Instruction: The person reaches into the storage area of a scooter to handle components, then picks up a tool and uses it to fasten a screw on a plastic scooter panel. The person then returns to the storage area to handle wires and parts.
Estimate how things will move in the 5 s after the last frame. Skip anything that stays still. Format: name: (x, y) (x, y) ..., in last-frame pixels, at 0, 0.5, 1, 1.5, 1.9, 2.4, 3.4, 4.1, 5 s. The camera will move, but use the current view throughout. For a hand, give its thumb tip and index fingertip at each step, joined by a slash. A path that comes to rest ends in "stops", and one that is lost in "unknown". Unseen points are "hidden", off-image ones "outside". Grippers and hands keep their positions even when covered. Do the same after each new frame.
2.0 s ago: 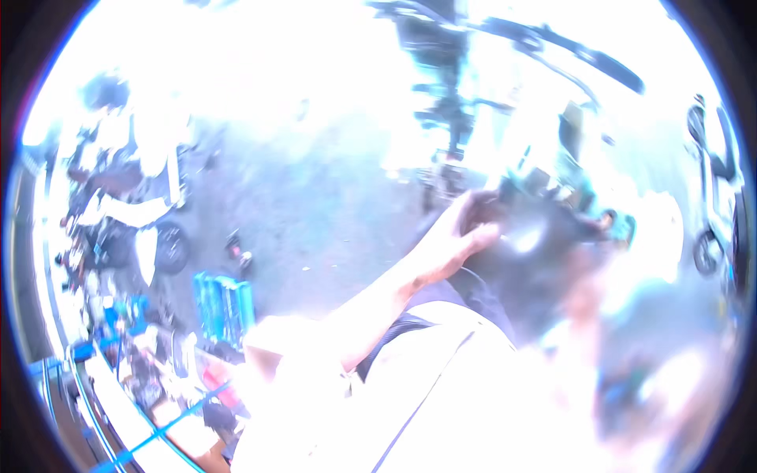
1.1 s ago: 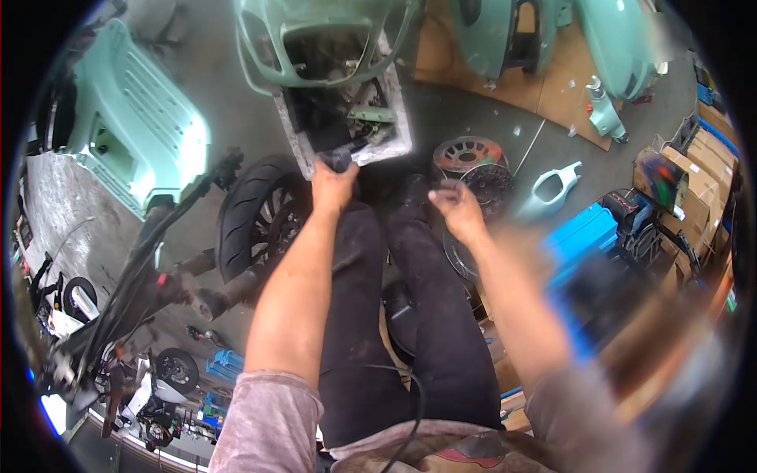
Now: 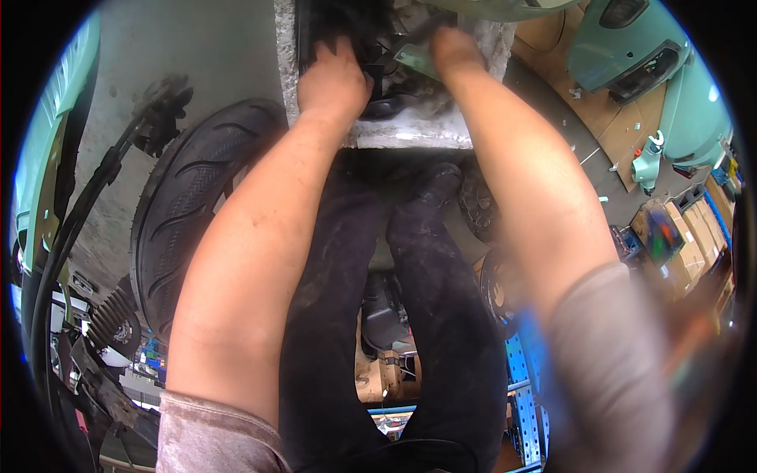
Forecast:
handful of small screws: hidden hidden hidden hidden hidden hidden hidden (420, 233) (437, 209)
left hand: (364, 76)/(341, 45) (367, 57)/(357, 51) (385, 39)/(391, 40) (374, 54)/(375, 61) (372, 79)/(374, 84) (372, 61)/(381, 60) (350, 77)/(372, 81) (425, 235)/(442, 244) (448, 210)/(456, 216)
right hand: (444, 40)/(437, 41) (416, 16)/(416, 11) (402, 35)/(409, 30) outside outside (422, 11)/(433, 15) outside (438, 26)/(442, 14) (414, 43)/(420, 28)

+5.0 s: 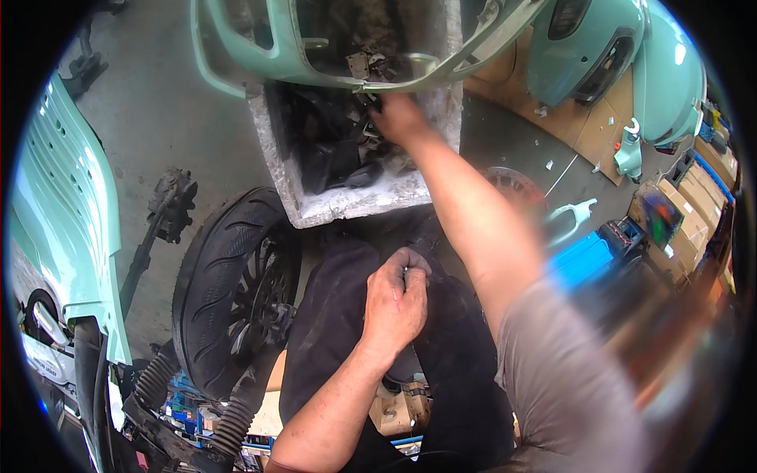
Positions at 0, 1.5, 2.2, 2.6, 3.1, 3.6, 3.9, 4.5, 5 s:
grey metal bracket: (381, 165) (381, 165) (381, 165) (381, 165) (381, 165) (379, 151) (310, 175) stops
left hand: (413, 271)/(423, 273) (422, 259)/(425, 267) (426, 260)/(429, 265) (426, 260)/(427, 265) (425, 260)/(427, 263) (424, 258)/(425, 263) (425, 263)/(425, 262) (423, 261)/(425, 267) (410, 255)/(418, 255)
right hand: (373, 108)/(376, 90) (381, 165)/(389, 152) (409, 136)/(413, 128) (399, 161)/(397, 157) (409, 164)/(402, 143) (396, 163)/(401, 149) (341, 201)/(349, 186) (390, 175)/(393, 171) (365, 193)/(358, 185)

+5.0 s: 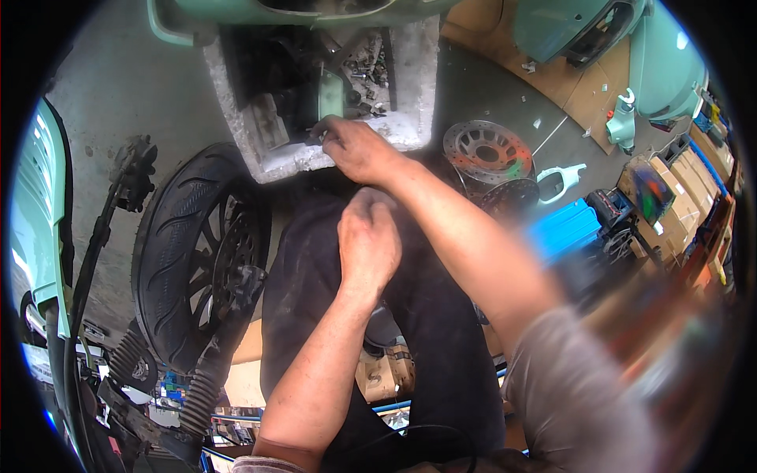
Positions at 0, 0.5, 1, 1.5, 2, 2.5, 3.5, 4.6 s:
small mint green plastic cover: (331, 95) (331, 95) (331, 95) (324, 86) (352, 84) hidden hidden (380, 88)
grey metal bracket: (265, 121) (265, 121) (265, 121) (265, 121) (265, 121) (265, 121) (274, 94) (319, 66)
handful of small screws: hidden (335, 174) (320, 176) (335, 181) (341, 179) (342, 177) (335, 181) (337, 196)
left hand: (376, 203)/(386, 204) (333, 173)/(357, 173) (302, 165)/(317, 171) (328, 168)/(333, 176) (333, 165)/(336, 173) (335, 165)/(338, 167) (328, 171)/(334, 166) (344, 195)/(347, 186)
right hand: (329, 139)/(322, 132) (357, 190)/(355, 134) (300, 103)/(300, 88) (315, 127)/(297, 90) (354, 82)/(391, 48) (315, 82)/(314, 58) (274, 107)/(288, 78) (348, 192)/(347, 174)

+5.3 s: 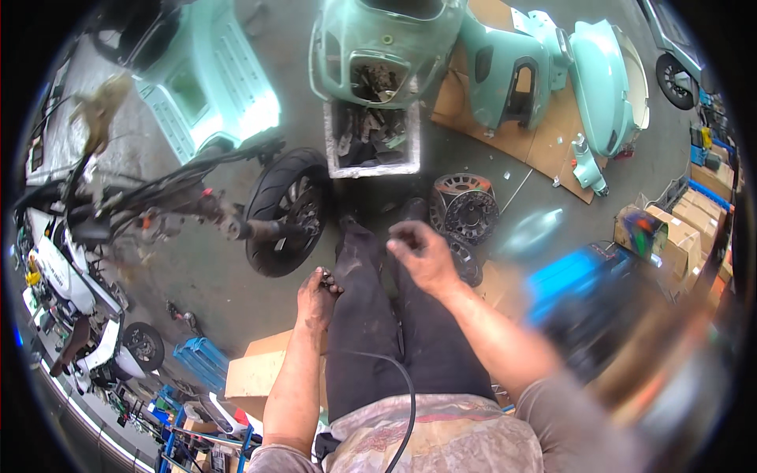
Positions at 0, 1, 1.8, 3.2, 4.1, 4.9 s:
handful of small screws: (326, 279) (248, 417) (217, 407) hidden hidden hidden
left hand: (318, 269)/(325, 275) (243, 415)/(246, 418) (218, 409)/(217, 408) (184, 376)/(181, 371) (177, 398)/(176, 398) (143, 419)/(149, 417)
right hand: (393, 245)/(396, 231) (275, 280)/(291, 268) (100, 300)/(102, 292) (214, 363)/(213, 361) (169, 408)/(170, 406) (161, 439)/(161, 435)

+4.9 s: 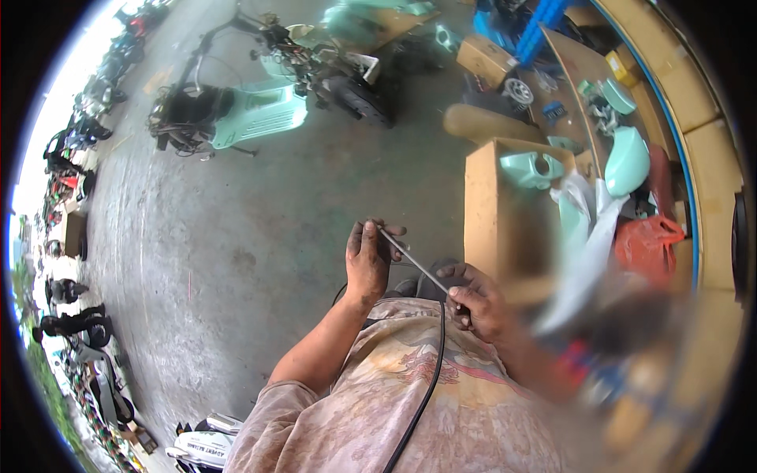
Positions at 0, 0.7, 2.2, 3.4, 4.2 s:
handful of small screws: hidden (288, 226) hidden (257, 141) hidden
long silver hex key: hidden (308, 202) (262, 140) (263, 129) (258, 124)
left hand: (372, 222)/(383, 223) (276, 217)/(283, 211) (257, 141)/(265, 138) (257, 136)/(262, 133) (246, 132)/(245, 128)
right hand: (452, 288)/(444, 279) (311, 200)/(308, 193) (251, 139)/(252, 137) (254, 128)/(254, 126) (254, 129)/(257, 125)

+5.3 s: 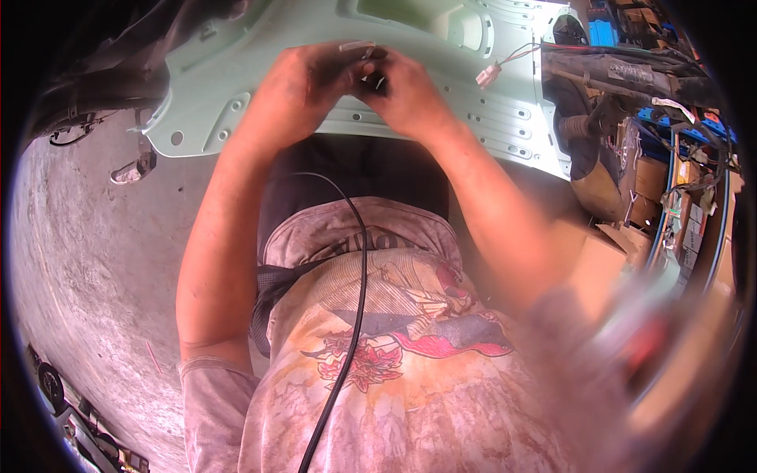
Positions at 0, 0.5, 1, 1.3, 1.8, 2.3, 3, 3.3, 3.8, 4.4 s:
long silver hex key: (361, 53) (393, 65) (378, 44) (377, 56) (363, 49) (395, 65) (389, 63) (405, 61) (394, 67) hidden
left hand: (362, 70)/(368, 50) (347, 67)/(349, 53) (363, 68)/(371, 48) (359, 71)/(362, 56) (362, 58)/(354, 47) (386, 67)/(380, 56) (403, 69)/(396, 57) (395, 64)/(391, 56) (402, 70)/(396, 57) (411, 80)/(405, 71)
right hand: (349, 86)/(350, 62) (352, 91)/(362, 78) (349, 87)/(356, 74) (348, 80)/(355, 65) (382, 55)/(386, 39) (400, 82)/(401, 50) (393, 62)/(415, 61) (410, 87)/(431, 60) (422, 59)/(427, 36) (411, 49)/(412, 32)

